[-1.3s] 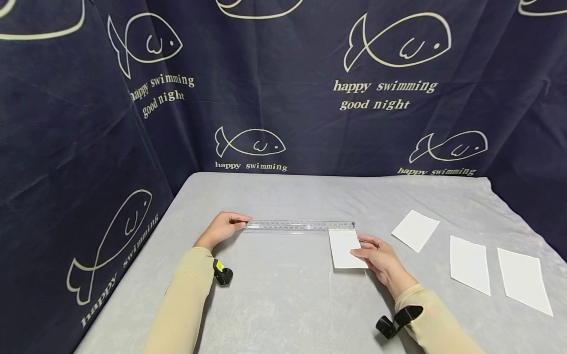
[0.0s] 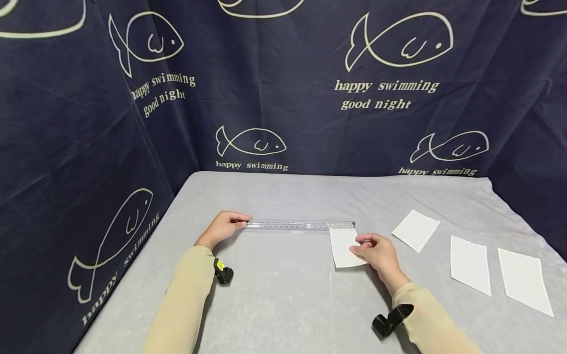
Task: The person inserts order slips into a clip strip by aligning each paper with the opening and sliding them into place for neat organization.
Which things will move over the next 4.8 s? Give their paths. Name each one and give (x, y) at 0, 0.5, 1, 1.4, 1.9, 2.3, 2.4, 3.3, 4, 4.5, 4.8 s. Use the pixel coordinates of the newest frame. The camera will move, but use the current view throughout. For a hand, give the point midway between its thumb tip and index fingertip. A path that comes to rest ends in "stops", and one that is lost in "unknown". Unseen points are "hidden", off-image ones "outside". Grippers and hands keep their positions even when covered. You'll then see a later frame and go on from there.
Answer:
white paper slip: (416, 230) (416, 230) (416, 230) (416, 230) (416, 230) (416, 230) (416, 230) (412, 224) (405, 227) (406, 224) (412, 220)
right hand: (360, 245) (372, 239) (388, 234) (398, 233) (412, 232) (426, 230) (428, 229) (411, 234) (414, 235) (413, 234) (416, 231)

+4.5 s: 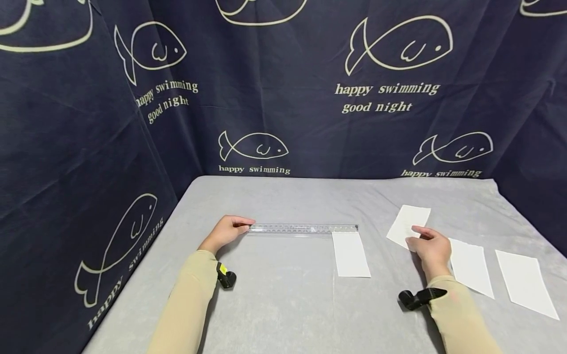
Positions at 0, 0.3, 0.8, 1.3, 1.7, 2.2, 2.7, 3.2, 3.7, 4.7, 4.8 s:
white paper slip: (408, 226) (414, 222) (419, 222) (416, 223) (413, 223) (404, 222) (395, 221) (387, 223) (379, 225) (362, 230) (361, 231)
right hand: (416, 237) (420, 233) (419, 234) (419, 235) (419, 236) (413, 233) (405, 232) (397, 234) (388, 236) (372, 242) (372, 242)

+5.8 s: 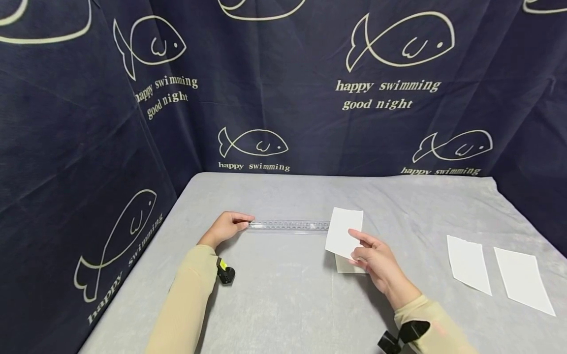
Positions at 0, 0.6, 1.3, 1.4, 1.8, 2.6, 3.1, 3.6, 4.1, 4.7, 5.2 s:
white paper slip: (345, 233) (336, 234) (326, 237) (324, 238) (318, 239) (310, 241) (304, 242) (296, 244) (288, 245) (281, 247) (275, 249)
right hand: (358, 244) (349, 247) (339, 249) (338, 250) (333, 251) (324, 252) (317, 253) (309, 255) (301, 257) (293, 258) (287, 259)

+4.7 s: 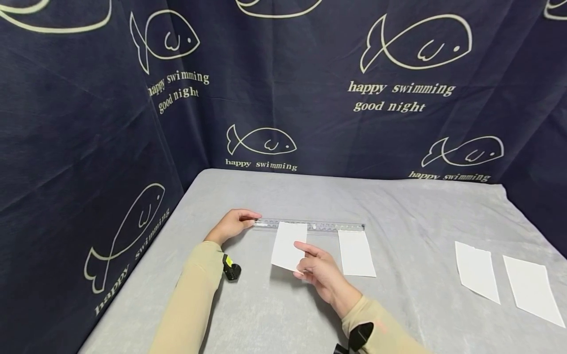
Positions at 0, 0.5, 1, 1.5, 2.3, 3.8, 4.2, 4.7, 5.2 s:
white paper slip: (289, 247) (283, 248) (277, 249) (272, 249) (268, 249) (261, 240) (263, 238) (264, 238) (268, 239)
right hand: (301, 258) (294, 259) (288, 259) (285, 260) (278, 260) (273, 250) (275, 247) (276, 247) (280, 248)

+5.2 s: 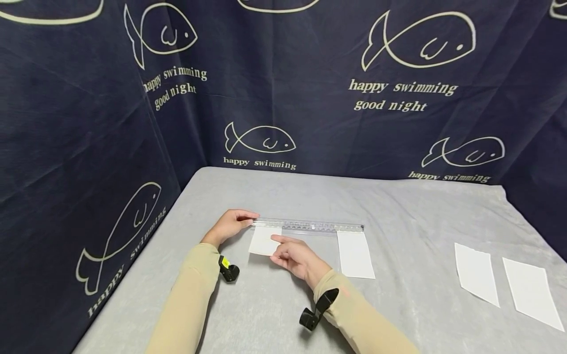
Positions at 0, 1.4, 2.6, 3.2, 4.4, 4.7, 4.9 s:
white paper slip: (266, 240) (277, 241) (286, 241) (290, 241) (299, 242) stops
right hand: (278, 249) (291, 249) (299, 250) (304, 250) (313, 250) stops

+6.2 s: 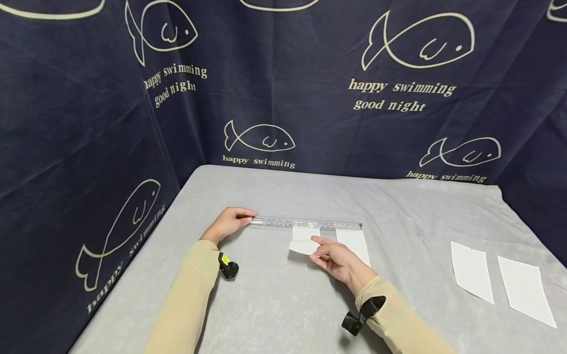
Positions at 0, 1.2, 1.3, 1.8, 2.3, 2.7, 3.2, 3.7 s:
white paper slip: (305, 239) (308, 239) (309, 239) (312, 239) (315, 239) stops
right hand: (319, 248) (322, 248) (323, 247) (326, 248) (330, 248) stops

